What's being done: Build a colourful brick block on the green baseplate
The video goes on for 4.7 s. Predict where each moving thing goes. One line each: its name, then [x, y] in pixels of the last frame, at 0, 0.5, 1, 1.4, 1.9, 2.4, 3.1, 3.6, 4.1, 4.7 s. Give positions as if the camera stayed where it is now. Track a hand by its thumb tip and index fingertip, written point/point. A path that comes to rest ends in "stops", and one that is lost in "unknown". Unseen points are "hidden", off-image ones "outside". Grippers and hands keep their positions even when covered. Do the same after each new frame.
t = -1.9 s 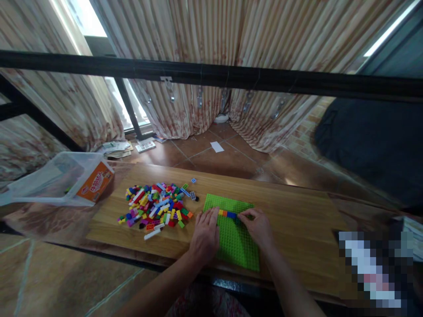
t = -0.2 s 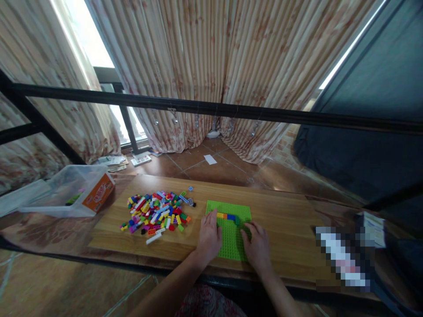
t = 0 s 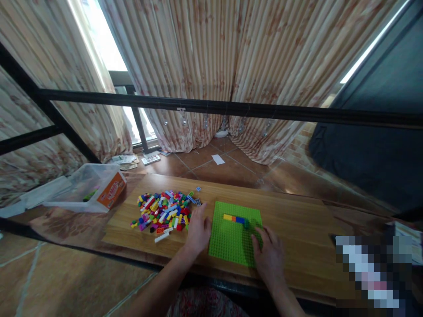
grey brick: [197, 202] [203, 209] [211, 218] [233, 236] [246, 244] [247, 231] [246, 232] [247, 231] [248, 231] hidden
left hand: [206, 219]/[208, 205] [196, 209]/[204, 195] [213, 222]/[217, 216] [235, 231]/[233, 236] [245, 239]/[244, 249] [239, 234]/[245, 230] [241, 236]/[246, 231] [240, 249]/[246, 232] [239, 246]/[245, 231] [250, 251]/[252, 237]
right hand: [253, 238]/[254, 231] [251, 241]/[252, 234] [252, 239]/[252, 233] [258, 240]/[255, 235] [246, 250]/[247, 240] [249, 236]/[250, 234] [250, 231]/[249, 232] [250, 230]/[249, 234] [252, 227]/[251, 233] [259, 228]/[254, 233]

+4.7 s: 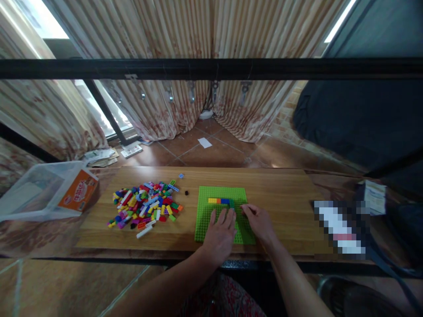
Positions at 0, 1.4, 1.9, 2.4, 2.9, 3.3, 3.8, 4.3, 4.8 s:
dark green brick: [174, 205] [174, 205] [174, 205] [174, 205] [178, 206] [177, 207] [188, 231] [233, 226] [232, 221]
left hand: [236, 230]/[238, 216] [143, 239]/[145, 238] [147, 233]/[149, 231] [148, 233]/[149, 229] [148, 234]/[149, 227] [150, 231]/[150, 224] [181, 236]/[186, 225] [210, 236]/[214, 224] [216, 231]/[219, 219]
right hand: [244, 206]/[240, 211] [246, 213]/[244, 211] [181, 227]/[180, 222] [180, 212]/[177, 208] [182, 211]/[180, 207] [180, 209]/[179, 208] [191, 234]/[187, 228] [234, 232]/[237, 229] [236, 224]/[236, 219]

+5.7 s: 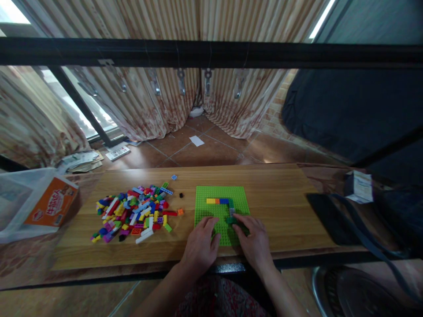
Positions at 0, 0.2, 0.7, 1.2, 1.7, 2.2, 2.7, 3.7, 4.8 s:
left hand: [217, 235]/[221, 221] [217, 235]/[221, 222] [218, 236]/[222, 223] [218, 237]/[223, 225] [225, 241]/[234, 225] [227, 242]/[233, 223] [226, 240]/[231, 224] [242, 242]/[236, 217] [143, 234]/[146, 222]
right hand: [236, 224]/[233, 216] [233, 225]/[229, 218] [233, 226]/[237, 224] [230, 228]/[238, 223] [237, 222]/[237, 221] [237, 219]/[237, 222] [235, 219]/[236, 223] [246, 216]/[243, 219] [252, 221]/[251, 220]

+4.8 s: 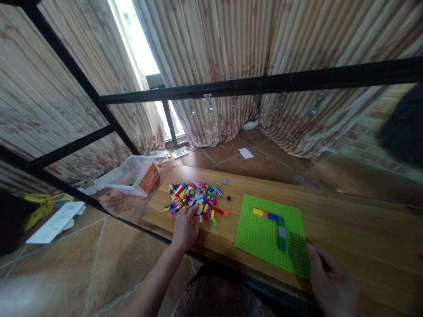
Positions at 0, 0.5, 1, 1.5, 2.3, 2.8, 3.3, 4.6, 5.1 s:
dark green brick: hidden hidden hidden hidden hidden [222, 210] hidden [259, 219] [253, 216]
left hand: [197, 217]/[200, 208] [211, 228]/[217, 216] [213, 225]/[217, 221] [204, 218]/[208, 214] [211, 195]/[212, 193] [221, 209]/[218, 215] [235, 232]/[231, 237] [210, 207]/[212, 204] [223, 212]/[224, 206]
right hand: [309, 250]/[307, 250] [308, 249]/[305, 250] [307, 248]/[304, 248] [307, 247]/[304, 248] [305, 249]/[304, 250] [281, 243]/[279, 237] [233, 240]/[232, 229] [260, 223]/[263, 221] [251, 217]/[256, 217]

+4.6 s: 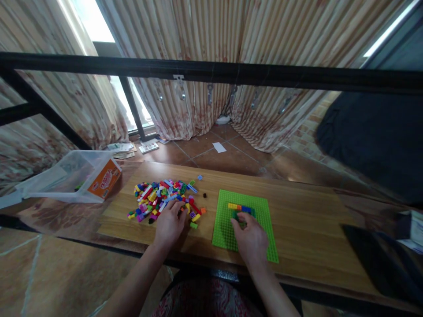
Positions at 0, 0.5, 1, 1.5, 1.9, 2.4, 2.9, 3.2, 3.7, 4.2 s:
left hand: [186, 209]/[187, 205] [199, 213]/[200, 206] [225, 221]/[231, 210] [221, 223]/[230, 211] [226, 223]/[230, 215] [229, 224]/[228, 225] [219, 210]/[225, 205] [230, 205]/[229, 198] [231, 211]/[231, 201] [224, 211]/[225, 204]
right hand: [236, 219]/[238, 216] [227, 213]/[231, 213] [264, 224]/[262, 224] [266, 230]/[264, 229] stops

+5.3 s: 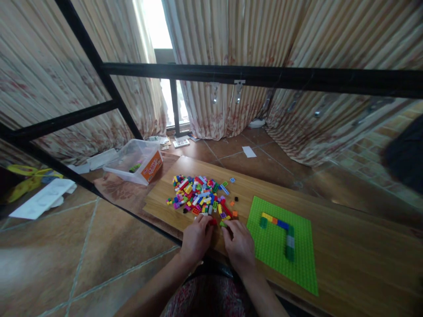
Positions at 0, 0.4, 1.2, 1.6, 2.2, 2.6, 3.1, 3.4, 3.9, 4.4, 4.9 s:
grey brick: hidden hidden [209, 208] [244, 239] [265, 229] stops
left hand: [210, 226]/[213, 223] [206, 223]/[211, 218] [208, 211]/[207, 212] [241, 233]/[245, 237] [261, 224]/[268, 228] [261, 228]/[268, 227] [261, 229]/[267, 227] [261, 229]/[266, 225] [263, 229]/[271, 232] [263, 228]/[267, 235] [258, 220]/[266, 221]
right hand: [225, 227]/[222, 223] [229, 224]/[227, 220] [233, 230]/[228, 224] [246, 245]/[240, 235] [264, 233]/[267, 235] [268, 238]/[268, 235] [272, 238]/[269, 235] [272, 237]/[269, 232] [272, 240]/[268, 230] [273, 245]/[267, 231] [296, 252]/[287, 238]

